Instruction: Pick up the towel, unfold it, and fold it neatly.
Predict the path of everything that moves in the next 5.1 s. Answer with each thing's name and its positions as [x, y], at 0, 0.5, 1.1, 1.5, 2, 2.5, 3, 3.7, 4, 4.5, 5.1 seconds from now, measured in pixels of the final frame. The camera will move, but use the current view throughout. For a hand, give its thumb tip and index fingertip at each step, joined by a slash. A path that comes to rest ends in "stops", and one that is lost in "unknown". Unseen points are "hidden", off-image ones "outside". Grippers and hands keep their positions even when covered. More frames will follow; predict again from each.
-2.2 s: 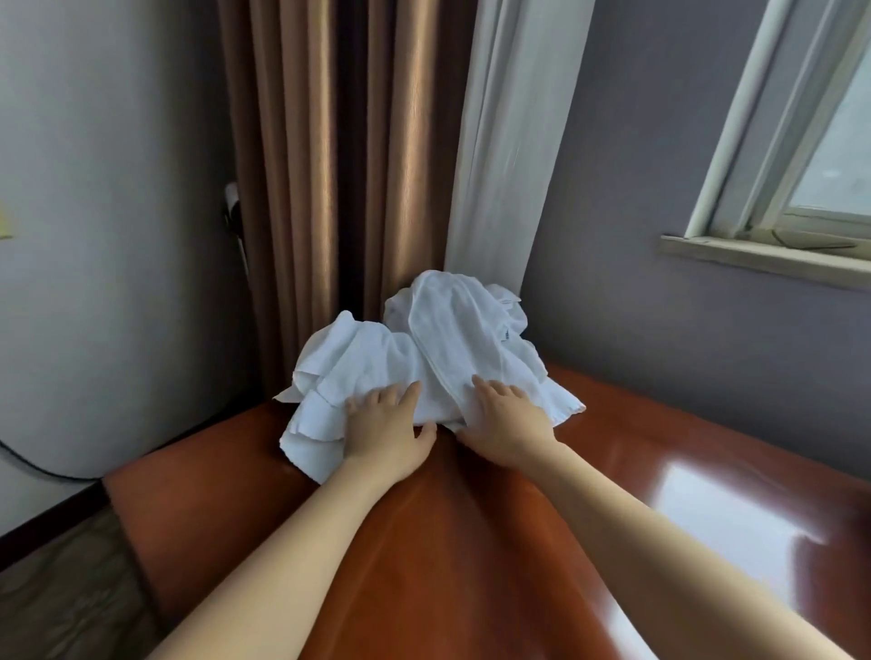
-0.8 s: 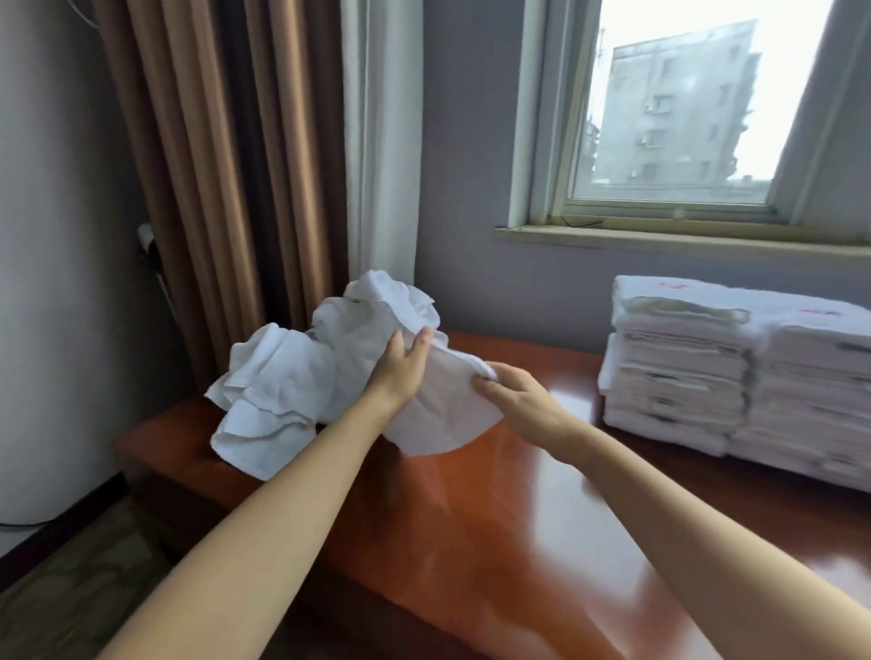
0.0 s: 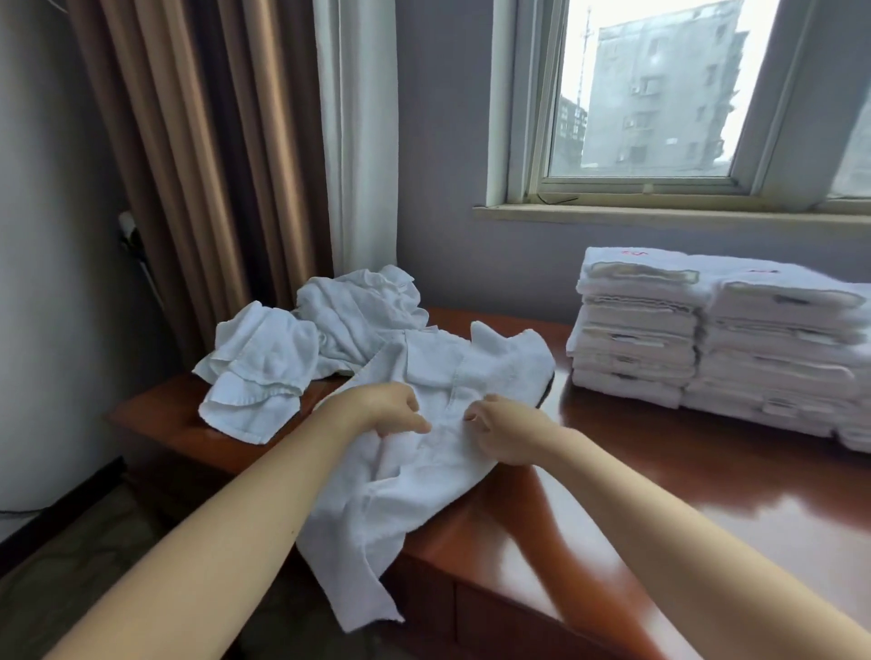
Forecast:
white towel with red flower logo: [429, 435] [457, 459] [585, 517] [588, 512] [667, 517] [712, 535] [667, 520] [670, 512] [678, 513] [693, 518] [700, 528]
left hand: [430, 424]/[417, 419] [453, 432]/[444, 416] [609, 440]/[581, 445] [621, 432]/[613, 417] [763, 388]/[752, 388] outside [782, 475]/[783, 448] [831, 482]/[783, 494] [870, 582]/[835, 558] outside outside
right hand: [477, 425]/[469, 427] [534, 413]/[523, 420] [730, 525]/[721, 549] [727, 453]/[723, 421] outside outside [844, 504]/[836, 474] outside outside outside outside

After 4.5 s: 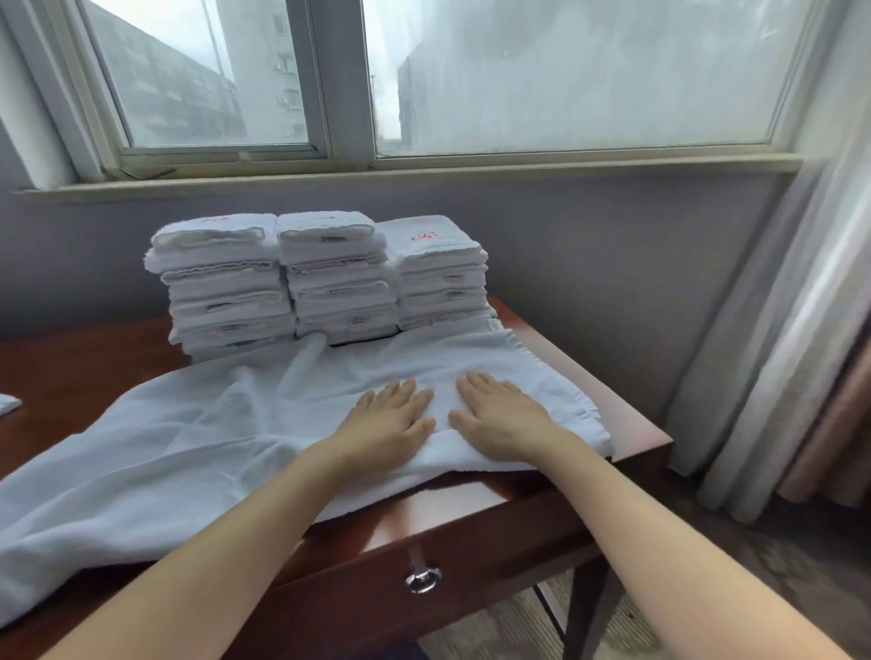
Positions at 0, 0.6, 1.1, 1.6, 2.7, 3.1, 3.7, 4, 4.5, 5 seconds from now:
white towel with red flower logo: [299, 442] [300, 448] [313, 455] [283, 464] [273, 449] [244, 447] [238, 483] [247, 472] [280, 469] [302, 511]
left hand: [427, 416]/[429, 385] [409, 381]/[418, 374] [70, 454]/[72, 436] [51, 486]/[56, 468] [38, 413]/[22, 428] outside outside [18, 427]/[24, 425] [204, 493]/[207, 487] [277, 434]/[275, 445]
right hand: [453, 408]/[460, 373] [446, 389]/[446, 364] [143, 419]/[123, 396] [120, 425]/[109, 434] [29, 315]/[38, 315] outside/[8, 336] outside [112, 409]/[95, 421] [268, 473]/[272, 474] [343, 411]/[330, 430]

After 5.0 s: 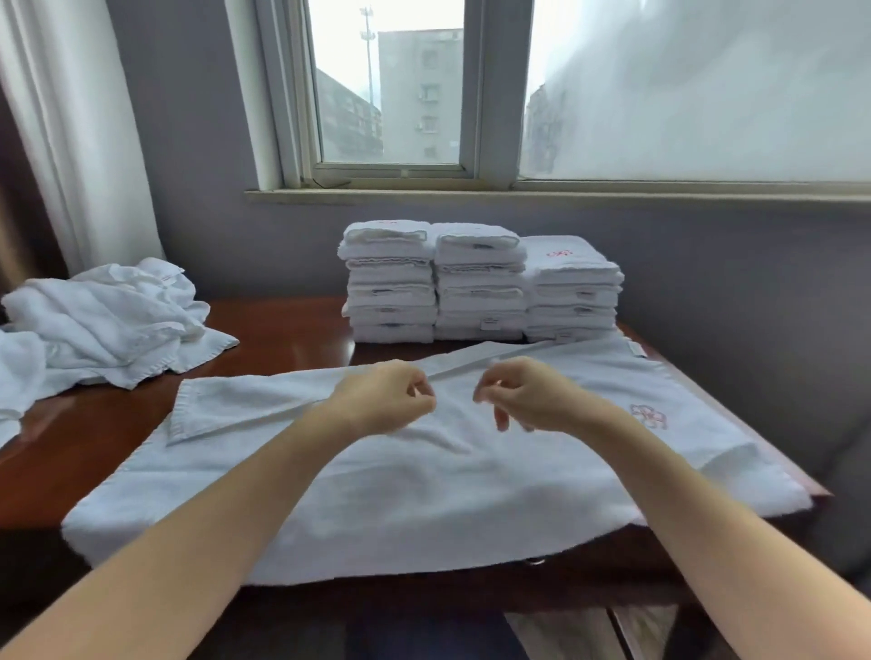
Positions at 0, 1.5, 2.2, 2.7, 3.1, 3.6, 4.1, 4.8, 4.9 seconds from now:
white towel with red flower logo: [442, 463] [448, 438] [453, 437] [425, 477] [426, 466] [432, 466] [434, 465] [458, 446] [466, 447]
left hand: [431, 396]/[427, 405] [481, 347]/[479, 345] [469, 316]/[462, 321] [478, 382]/[468, 385] [524, 395]/[520, 396] [583, 418]/[582, 390] [525, 400]/[528, 378] [555, 365]/[556, 352] [546, 366]/[549, 357]
right hand: [486, 388]/[474, 402] [548, 341]/[531, 337] [564, 303]/[567, 303] [584, 375]/[588, 378] [608, 400]/[606, 411] [653, 384]/[659, 392] [548, 401]/[551, 380] [575, 367]/[574, 352] [576, 367]/[577, 350]

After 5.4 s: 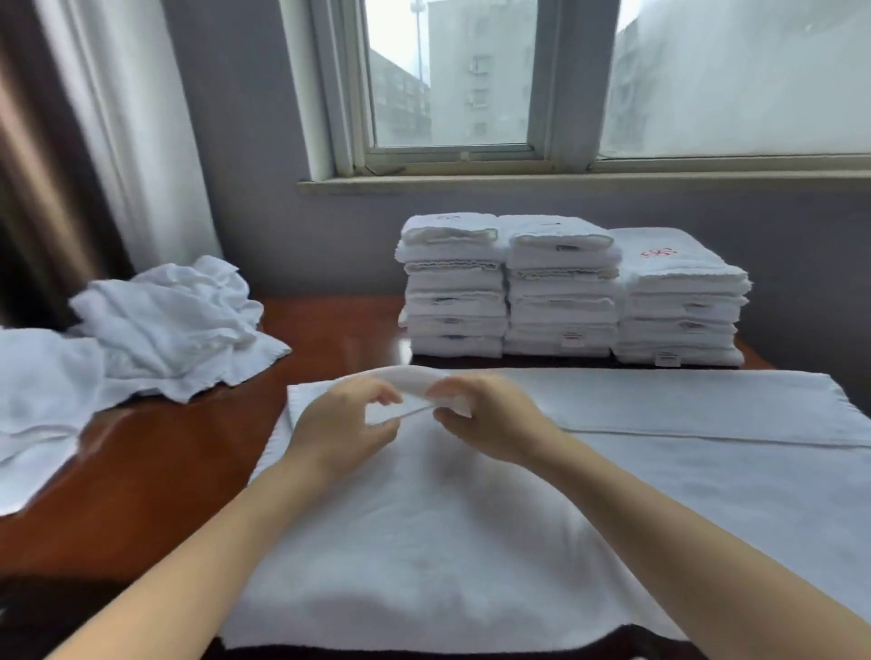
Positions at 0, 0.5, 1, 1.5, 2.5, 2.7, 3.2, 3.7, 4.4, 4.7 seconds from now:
white towel with red flower logo: [544, 497] [523, 500] [510, 503] [529, 485] [529, 485] [529, 485] [541, 493] [539, 453] [506, 410] [507, 418]
left hand: [394, 423]/[398, 401] [335, 403]/[337, 410] [299, 387]/[301, 412] [380, 405]/[379, 377] [308, 429]/[308, 400] [316, 509]/[318, 454] [250, 603]/[272, 579] [259, 444]/[265, 443] [304, 369]/[328, 344] [376, 386]/[374, 363]
right hand: [439, 409]/[426, 392] [377, 401]/[382, 407] [348, 391]/[338, 395] [393, 412]/[388, 384] [416, 431]/[417, 400] [431, 481]/[427, 436] outside/[415, 538] [473, 431]/[466, 439] [447, 363]/[454, 369] [444, 370]/[451, 372]

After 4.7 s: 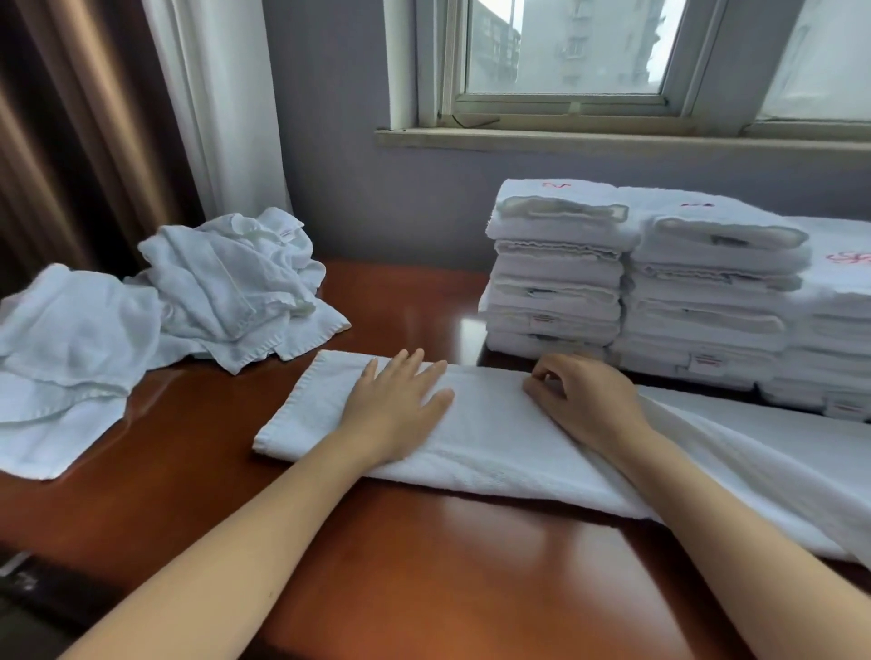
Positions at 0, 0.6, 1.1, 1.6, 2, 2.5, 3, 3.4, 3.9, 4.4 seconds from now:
white towel with red flower logo: [599, 449] [583, 488] [541, 494] [549, 490] [573, 486] [579, 485] [593, 486] [602, 494] [543, 485] [543, 485]
left hand: [444, 388]/[443, 356] [369, 416]/[378, 378] [594, 492]/[626, 477] [771, 537]/[820, 516] [807, 484]/[791, 492] [794, 449]/[795, 448] [798, 446]/[795, 447] [819, 459]/[834, 457] [550, 437]/[562, 417] [336, 425]/[337, 389]
right hand: [529, 379]/[537, 383] [470, 410]/[469, 410] [697, 542]/[670, 503] outside outside outside outside outside [631, 457]/[603, 410] [353, 437]/[360, 404]

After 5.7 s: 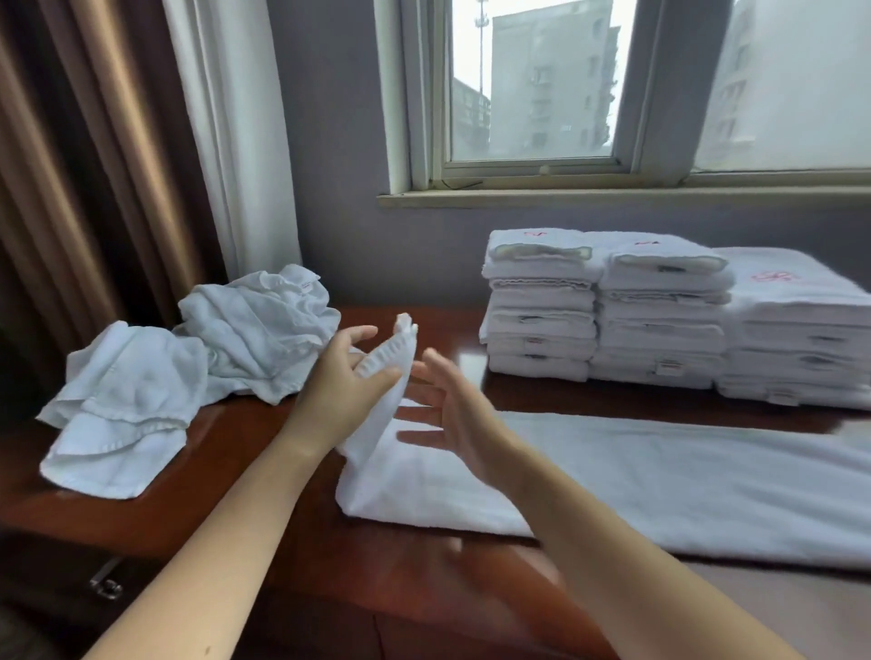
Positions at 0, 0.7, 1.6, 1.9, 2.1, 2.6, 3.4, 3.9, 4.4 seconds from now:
white towel with red flower logo: [599, 476] [697, 486] [607, 481] [607, 481] [607, 481] [635, 482] [565, 465] [451, 462] [448, 462]
left hand: [398, 364]/[376, 325] [571, 440]/[555, 405] [491, 440]/[494, 403] [612, 454]/[605, 423] [684, 463]/[676, 428] [694, 466]/[693, 427] [527, 313]/[561, 334] [415, 375]/[422, 404] [396, 399]/[391, 423]
right hand: [418, 355]/[388, 371] [634, 445]/[646, 399] [516, 449]/[523, 412] [638, 446]/[634, 417] [705, 450]/[698, 421] [750, 451]/[770, 447] [537, 317]/[538, 288] [404, 379]/[407, 359] [474, 392]/[462, 375]

